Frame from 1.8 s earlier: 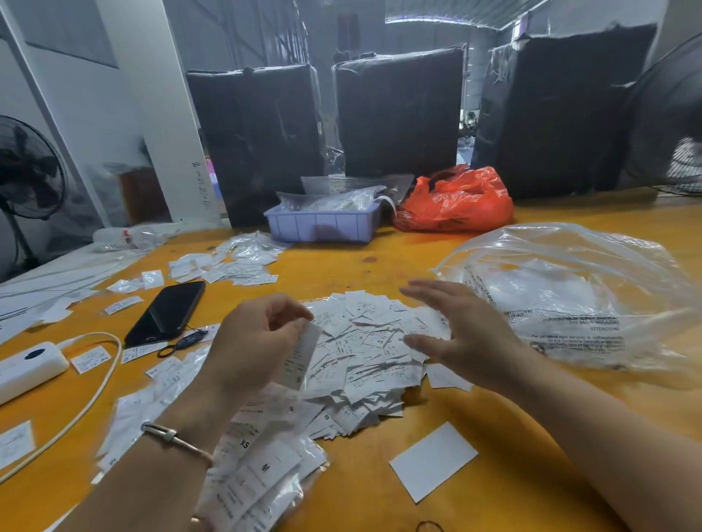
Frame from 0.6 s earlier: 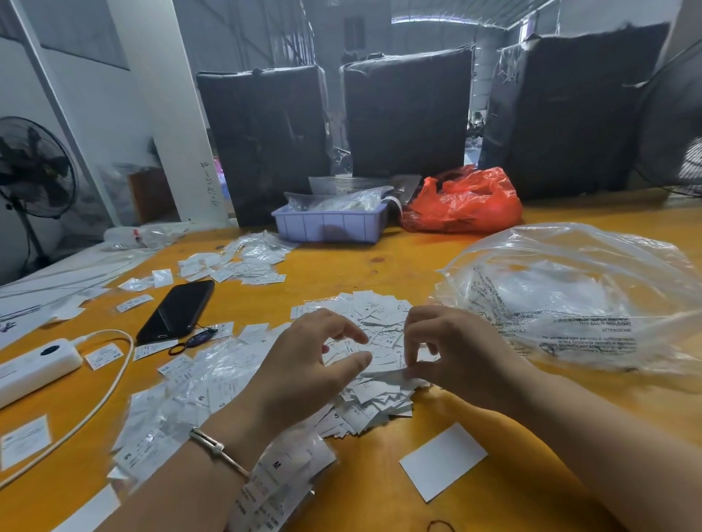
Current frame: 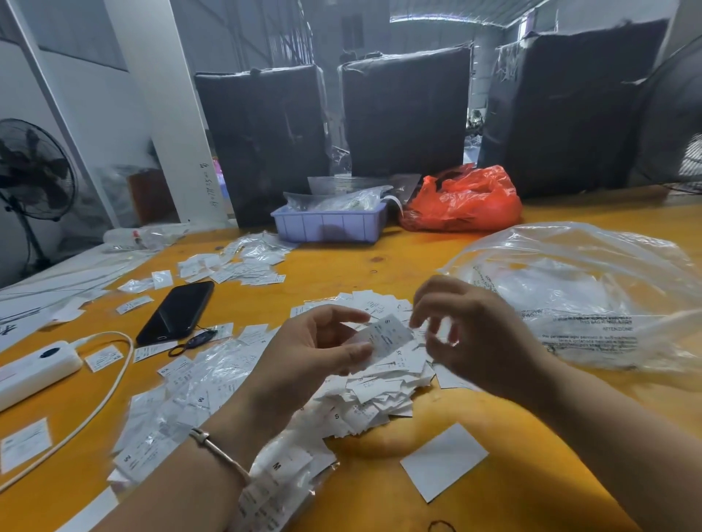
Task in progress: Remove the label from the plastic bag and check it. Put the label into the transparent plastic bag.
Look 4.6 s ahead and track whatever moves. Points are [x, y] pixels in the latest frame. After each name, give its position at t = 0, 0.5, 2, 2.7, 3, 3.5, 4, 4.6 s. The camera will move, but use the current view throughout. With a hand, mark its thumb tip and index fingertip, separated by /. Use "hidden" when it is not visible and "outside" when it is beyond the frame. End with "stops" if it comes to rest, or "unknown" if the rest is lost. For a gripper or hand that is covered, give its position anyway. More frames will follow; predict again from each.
white printed size label: [378, 340] [371, 341] [418, 276] [454, 300] [426, 298] [418, 293] [435, 280] [404, 319]
small transparent plastic bag: hidden hidden [381, 344] [376, 350] [358, 337] [369, 332] [370, 326] [382, 359]
left hand: [371, 349]/[370, 320] [364, 348]/[369, 337] [378, 335]/[379, 330] [355, 342]/[365, 334] [374, 358]/[368, 316] [382, 342]/[367, 297] [376, 338]/[366, 312] [379, 344]/[378, 341]
right hand: [425, 333]/[418, 334] [521, 302]/[513, 306] [441, 268]/[442, 280] [446, 296]/[442, 296] [421, 305]/[418, 295] [416, 294]/[406, 290] [427, 290]/[430, 240] [396, 337]/[397, 346]

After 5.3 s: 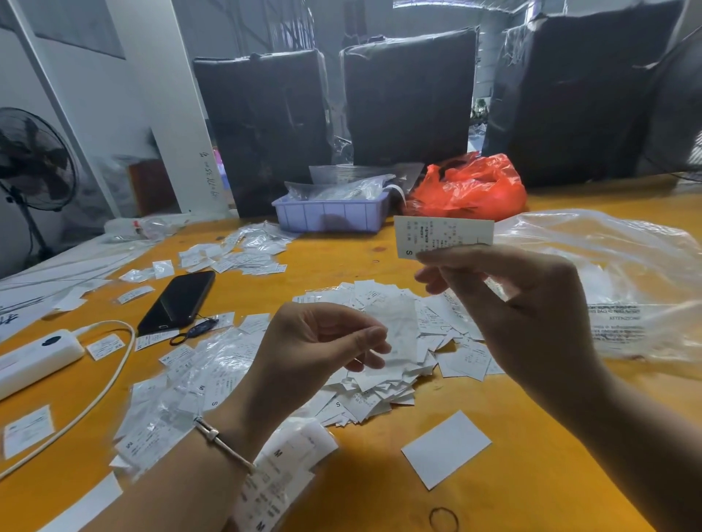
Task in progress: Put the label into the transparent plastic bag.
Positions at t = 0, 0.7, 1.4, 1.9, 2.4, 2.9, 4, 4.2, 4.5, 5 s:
white printed size label: [443, 237] [438, 246] [414, 292] [439, 265] [408, 298] [407, 300] [419, 331] [414, 329] [405, 335] [394, 338]
small transparent plastic bag: [395, 335] [390, 344] [396, 354] [399, 352] [399, 354] [397, 356] [394, 371] [392, 370] [392, 364] [389, 350]
left hand: [380, 332]/[383, 329] [380, 340]/[379, 332] [382, 339]/[383, 335] [389, 348]/[390, 345] [392, 352]/[390, 348] [392, 353]/[390, 348] [392, 350]/[391, 356] [394, 354]/[392, 360] [393, 350]/[392, 356] [392, 345]/[394, 346]
right hand: [438, 263]/[426, 240] [437, 258]/[418, 272] [431, 278]/[432, 322] [427, 277]/[448, 277] [405, 303]/[403, 299] [404, 302]/[406, 301] [423, 315]/[429, 334] [419, 324]/[417, 330] [407, 322]/[400, 311] [412, 309]/[405, 292]

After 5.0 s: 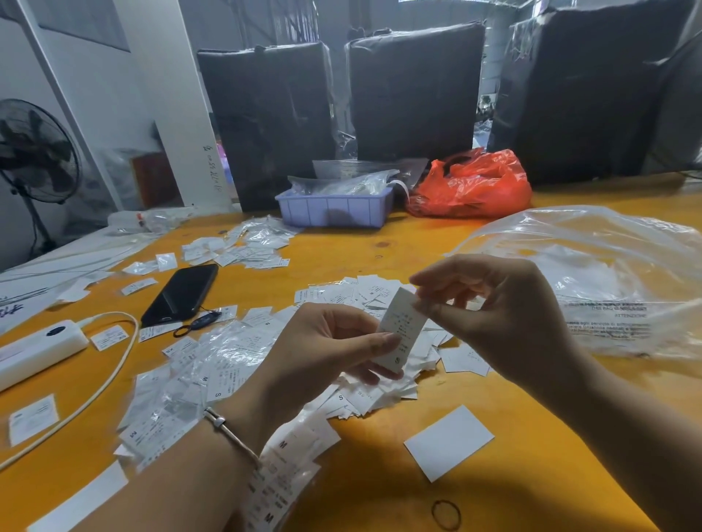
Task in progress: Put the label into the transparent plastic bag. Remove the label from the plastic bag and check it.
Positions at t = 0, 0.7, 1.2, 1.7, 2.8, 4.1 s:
white printed size label: [399, 330] [379, 371] [310, 356] hidden [205, 381] [205, 381]
small transparent plastic bag: [395, 342] [379, 371] [310, 356] hidden [205, 381] [205, 381]
small transparent plastic bag: hidden hidden hidden hidden [396, 344] [371, 334]
left hand: [396, 338]/[398, 340] [390, 338]/[391, 340] [331, 317]/[329, 329] [275, 334]/[291, 347] [386, 336]/[389, 327] [356, 329]/[366, 327]
right hand: [416, 303]/[410, 285] [401, 328]/[388, 329] [484, 289]/[467, 286] [536, 294]/[534, 296] [403, 309]/[399, 330] [403, 343]/[400, 346]

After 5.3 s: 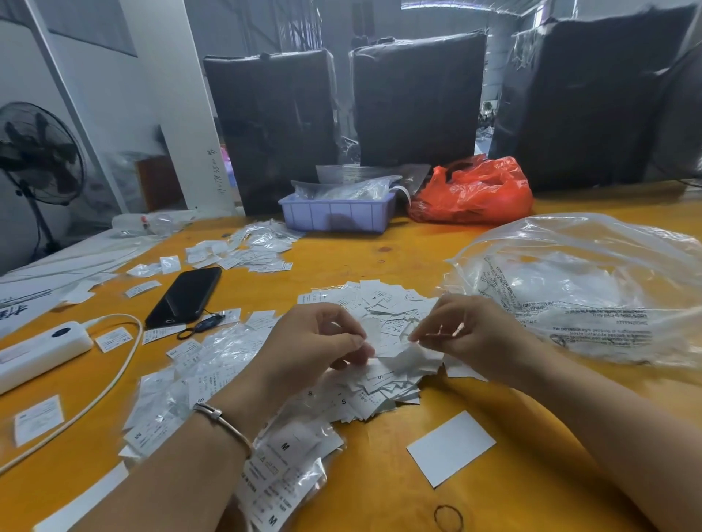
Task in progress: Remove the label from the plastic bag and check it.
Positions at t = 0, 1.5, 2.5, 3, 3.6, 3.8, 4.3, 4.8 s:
white printed size label: [410, 358] [431, 287] [416, 334] [421, 299] [412, 308] [409, 321] [403, 341] [384, 369]
small transparent plastic bag: [378, 342] [380, 321] [393, 340] [394, 345] [399, 350] [398, 352] [396, 354] [384, 369]
left hand: [359, 342]/[362, 342] [383, 326]/[370, 316] [389, 336]/[390, 334] [393, 343]/[390, 335] [396, 349]/[394, 342] [395, 350]/[394, 344] [399, 351]/[396, 352] [395, 347]/[393, 348]
right hand: [420, 338]/[408, 334] [430, 294]/[437, 278] [414, 328]/[406, 333] [418, 311]/[418, 283] [412, 315]/[405, 294] [417, 315]/[400, 305] [407, 332]/[387, 309] [399, 334]/[379, 335]

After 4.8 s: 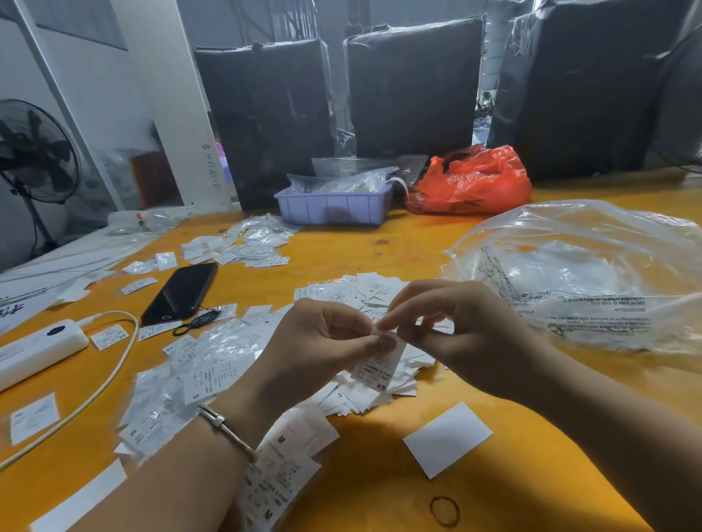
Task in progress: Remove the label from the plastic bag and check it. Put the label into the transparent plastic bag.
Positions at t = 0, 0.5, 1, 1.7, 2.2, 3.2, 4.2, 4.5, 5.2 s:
white printed size label: [380, 362] [350, 327] hidden hidden hidden hidden hidden hidden hidden
small transparent plastic bag: [380, 362] [350, 328] hidden hidden hidden hidden hidden hidden hidden
white size S label: hidden hidden hidden hidden hidden [390, 359] [390, 379] [417, 312] [406, 313]
small transparent plastic bag: hidden hidden hidden hidden [488, 272] [341, 293] [349, 301] [345, 298] [372, 326]
left hand: [389, 340]/[388, 341] [360, 308]/[363, 306] [287, 318]/[286, 335] [304, 313]/[318, 303] [333, 317]/[349, 305] [350, 311]/[334, 320] [343, 318]/[345, 294] [349, 306]/[340, 279] [381, 328]/[372, 329]
right hand: [394, 327]/[374, 328] [449, 280]/[449, 288] [526, 294]/[518, 273] [535, 292]/[519, 293] [495, 253]/[496, 252] [385, 366]/[373, 344] [384, 363]/[396, 364] [419, 290]/[426, 302] [424, 315]/[394, 309]

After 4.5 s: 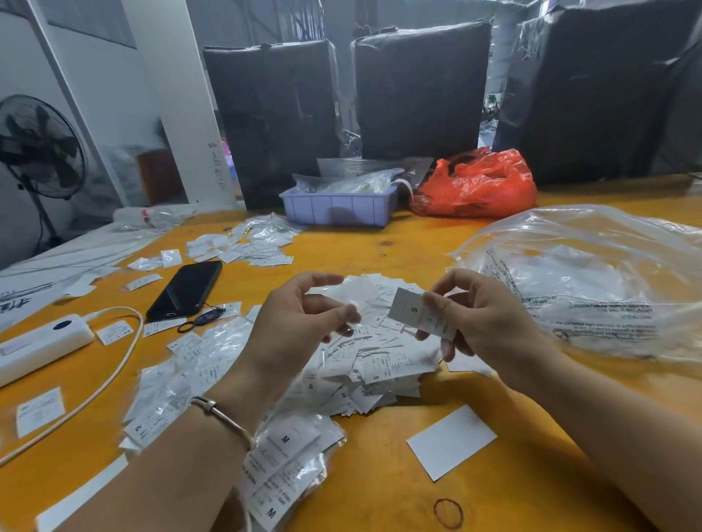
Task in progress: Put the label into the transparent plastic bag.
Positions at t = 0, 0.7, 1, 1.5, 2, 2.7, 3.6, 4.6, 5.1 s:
white size S label: [422, 314] [412, 314] [399, 346] [403, 316] [450, 262] [410, 331] [427, 313] [433, 268] [431, 270]
small transparent plastic bag: [351, 298] [378, 326] [384, 327] [377, 302] [392, 333] [381, 317] [387, 341] [391, 337] [393, 340]
left hand: [354, 306]/[345, 279] [387, 329]/[377, 330] [390, 329]/[383, 319] [375, 300]/[379, 305] [397, 327]/[388, 332] [387, 325]/[376, 323] [386, 320]/[386, 327] [396, 327]/[378, 326] [399, 337]/[373, 331]
right hand: [425, 292]/[431, 303] [430, 316]/[399, 310] [392, 345]/[392, 343] [401, 312]/[392, 307] [443, 268]/[481, 163] [393, 310]/[386, 316] [420, 306]/[401, 305] [445, 263]/[423, 235] [432, 275]/[448, 200]

